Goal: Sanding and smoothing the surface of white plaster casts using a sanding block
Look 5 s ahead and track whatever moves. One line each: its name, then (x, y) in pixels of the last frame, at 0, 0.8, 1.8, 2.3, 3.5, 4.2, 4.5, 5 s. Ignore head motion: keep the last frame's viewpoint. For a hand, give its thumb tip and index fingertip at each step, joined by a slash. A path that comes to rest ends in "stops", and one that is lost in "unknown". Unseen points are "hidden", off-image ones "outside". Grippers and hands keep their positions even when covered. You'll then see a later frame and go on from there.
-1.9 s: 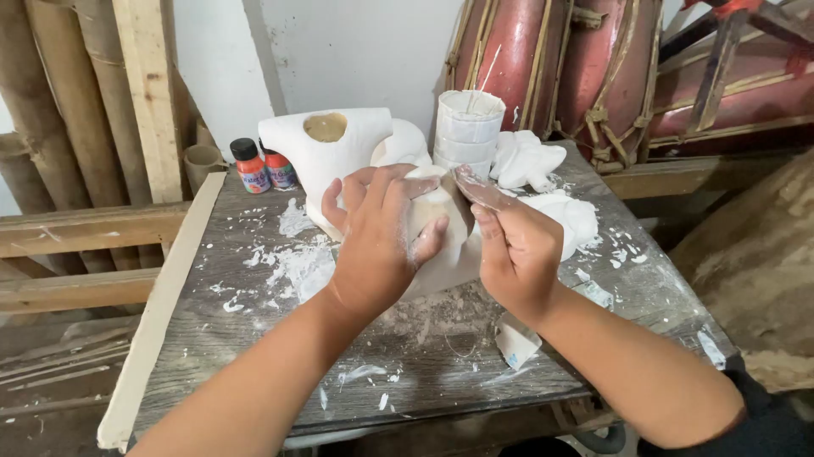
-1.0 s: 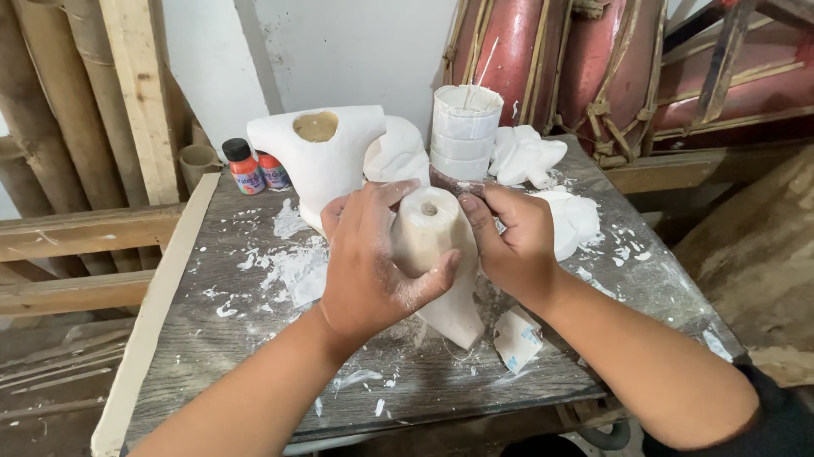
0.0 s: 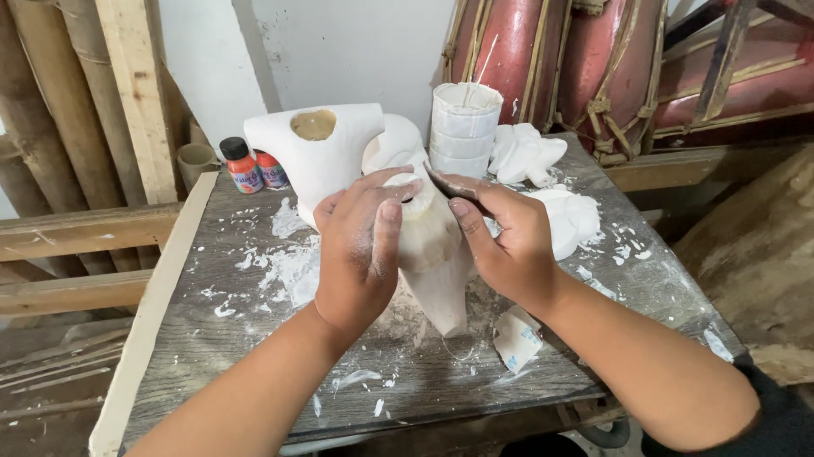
folded piece of brown sandpaper: (448, 185) (439, 212) (462, 160) (431, 197) (427, 199) (433, 200) (430, 201) (429, 209)
left hand: (388, 208)/(417, 192) (467, 257)/(428, 185) (449, 253)/(410, 185) (412, 221)/(416, 186) (382, 198)/(385, 175) (390, 207)/(391, 182) (384, 202)/(387, 180) (383, 199)/(384, 181)
right hand: (454, 194)/(439, 182) (456, 234)/(425, 208) (484, 174)/(453, 155) (453, 233)/(427, 200) (450, 217)/(425, 195) (452, 220)/(429, 200) (445, 222)/(427, 201) (440, 239)/(412, 221)

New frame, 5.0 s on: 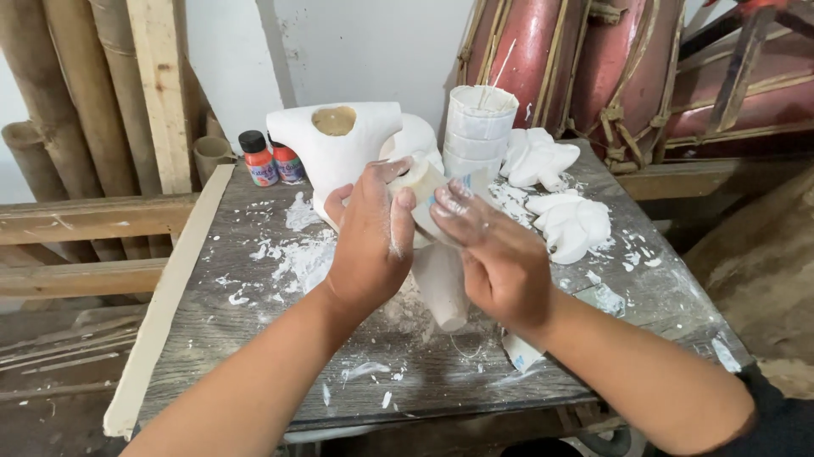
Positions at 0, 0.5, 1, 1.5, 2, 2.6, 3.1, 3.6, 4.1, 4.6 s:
white torso cast with bare tapered base: (434, 248) (440, 245) (447, 248) (449, 244) (454, 242) (455, 242) (454, 245) (455, 243) (454, 252) (450, 256)
folded piece of brown sandpaper: (449, 203) (444, 191) (472, 161) (468, 165) (471, 166) (473, 168) (471, 170) (473, 168) (474, 180) (468, 184)
left hand: (403, 192)/(404, 175) (408, 193)/(408, 175) (422, 206)/(420, 181) (482, 266)/(451, 179) (476, 252)/(443, 176) (476, 250)/(444, 177) (472, 249)/(436, 180) (485, 252)/(451, 178) (474, 238)/(445, 186) (464, 233)/(436, 184)
right hand: (458, 233)/(431, 215) (469, 211)/(442, 196) (488, 176)/(473, 169) (485, 185)/(505, 221) (488, 186)/(499, 219) (489, 185)/(489, 214) (485, 175)/(474, 202) (484, 181)/(469, 194) (488, 192)/(467, 173) (484, 198)/(464, 183)

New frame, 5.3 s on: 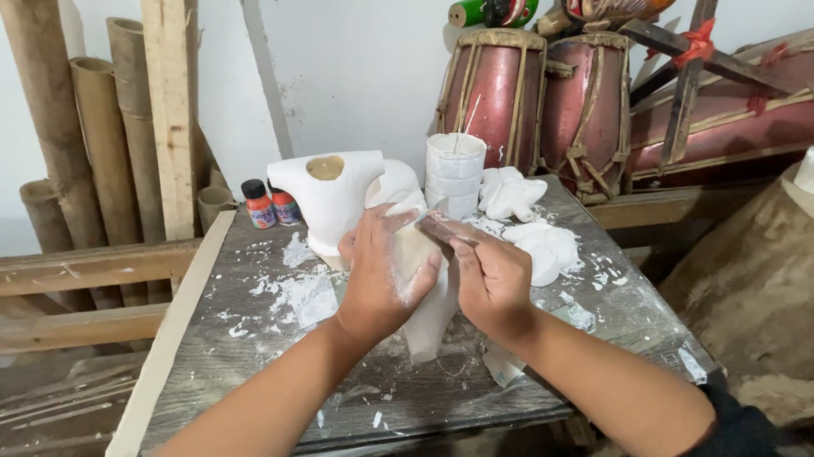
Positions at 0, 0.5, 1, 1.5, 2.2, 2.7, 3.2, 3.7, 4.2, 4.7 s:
folded piece of brown sandpaper: (432, 223) (441, 222) (440, 217) (439, 219) (448, 217) (438, 221) (443, 218) (436, 217) (436, 220) (440, 211)
right hand: (454, 234)/(438, 227) (462, 237)/(442, 225) (451, 220)/(439, 222) (460, 230)/(443, 220) (454, 228)/(445, 229) (466, 232)/(447, 227) (444, 218)/(434, 222) (452, 224)/(433, 217) (456, 228)/(438, 226) (449, 217)/(443, 231)

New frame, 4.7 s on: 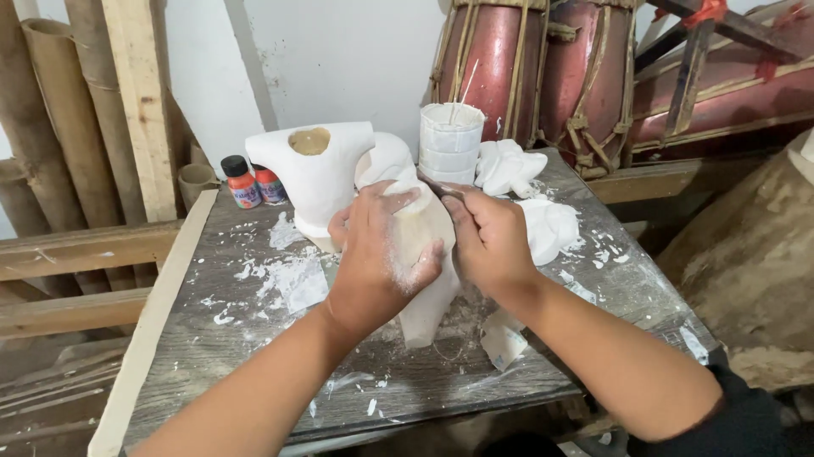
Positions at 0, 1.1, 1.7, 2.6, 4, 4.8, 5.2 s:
right hand: (446, 193)/(439, 208) (452, 213)/(435, 200) (454, 213)/(435, 205) (462, 216)/(452, 211) (455, 198)/(447, 213) (445, 197)/(439, 212) (443, 196)/(428, 195)

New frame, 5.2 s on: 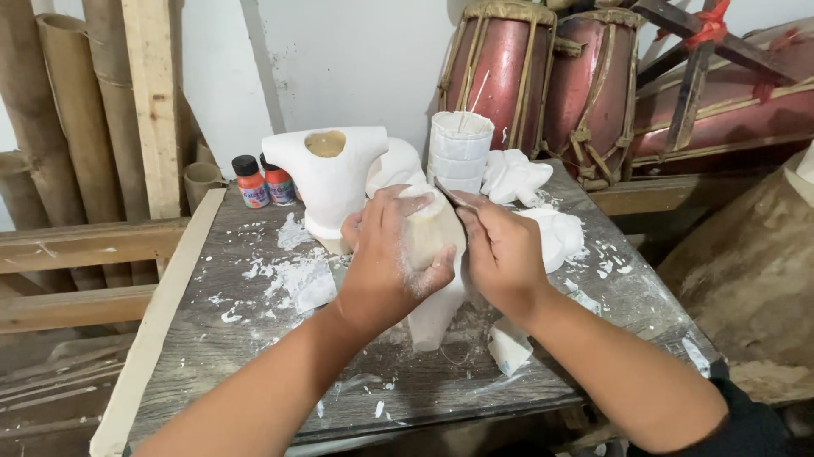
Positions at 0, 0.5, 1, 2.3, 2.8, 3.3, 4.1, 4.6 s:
right hand: (461, 201)/(446, 200) (470, 217)/(454, 207) (469, 206)/(455, 201) (476, 216)/(461, 200) (476, 205)/(455, 194) (468, 199)/(455, 197) (474, 206)/(462, 216) (465, 206)/(458, 209)

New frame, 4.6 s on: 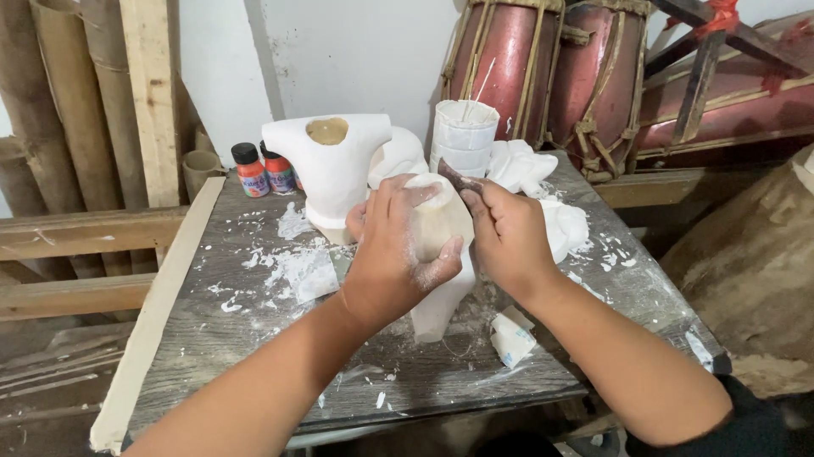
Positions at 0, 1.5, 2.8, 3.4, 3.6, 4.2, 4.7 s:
white torso cast with bare tapered base: (441, 253) (440, 252) (431, 248) stops
folded piece of brown sandpaper: (454, 175) (452, 177) (456, 188) stops
left hand: (457, 243)/(433, 191) (455, 244)/(431, 190) (442, 229)/(423, 179) (443, 231)/(426, 179) (439, 226)/(418, 175) (448, 241)/(433, 188) (446, 234)/(428, 184)
right hand: (472, 195)/(464, 199) (465, 184)/(455, 192) (465, 201)/(449, 187) (472, 206)/(450, 195) stops

